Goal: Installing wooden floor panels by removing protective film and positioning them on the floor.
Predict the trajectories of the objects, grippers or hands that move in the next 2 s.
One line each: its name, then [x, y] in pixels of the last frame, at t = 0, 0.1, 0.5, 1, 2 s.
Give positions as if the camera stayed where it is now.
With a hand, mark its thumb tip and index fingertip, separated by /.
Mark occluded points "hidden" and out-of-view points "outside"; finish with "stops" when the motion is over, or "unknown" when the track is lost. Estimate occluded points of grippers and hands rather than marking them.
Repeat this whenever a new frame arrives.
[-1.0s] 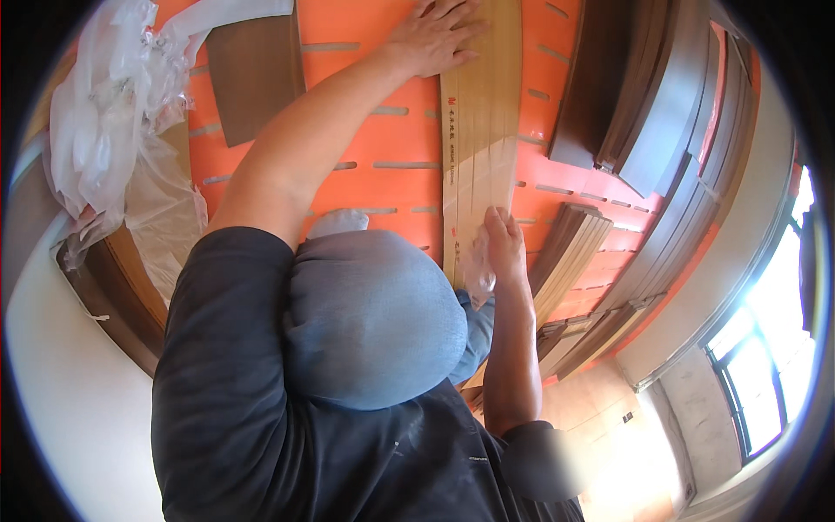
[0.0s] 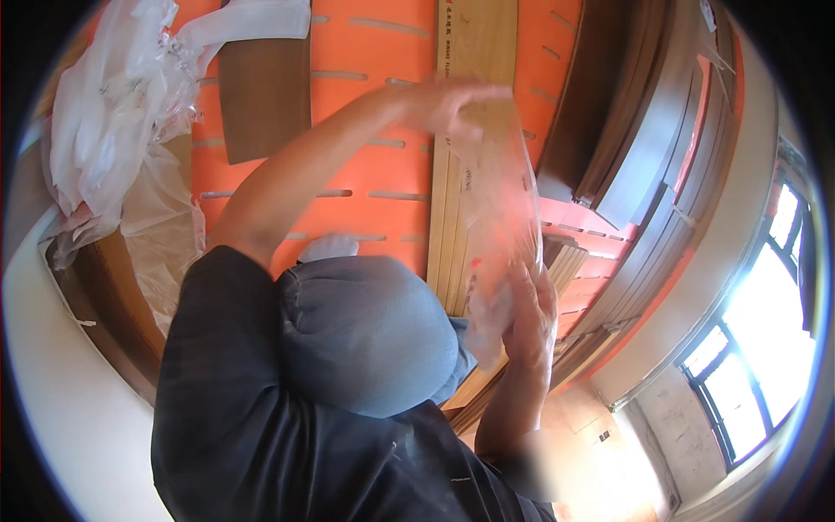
clear printed protective film: [502, 228] [501, 209] [475, 158] [478, 149] [480, 138]
left hand: [477, 132]/[505, 94] [463, 194]/[507, 170] [463, 209]/[475, 209] [359, 145]/[376, 128] [483, 186]/[473, 177]
right hand: [521, 262]/[504, 270] [525, 263]/[510, 249] [516, 137]/[471, 146] [491, 128]/[479, 137] [499, 114]/[492, 137]

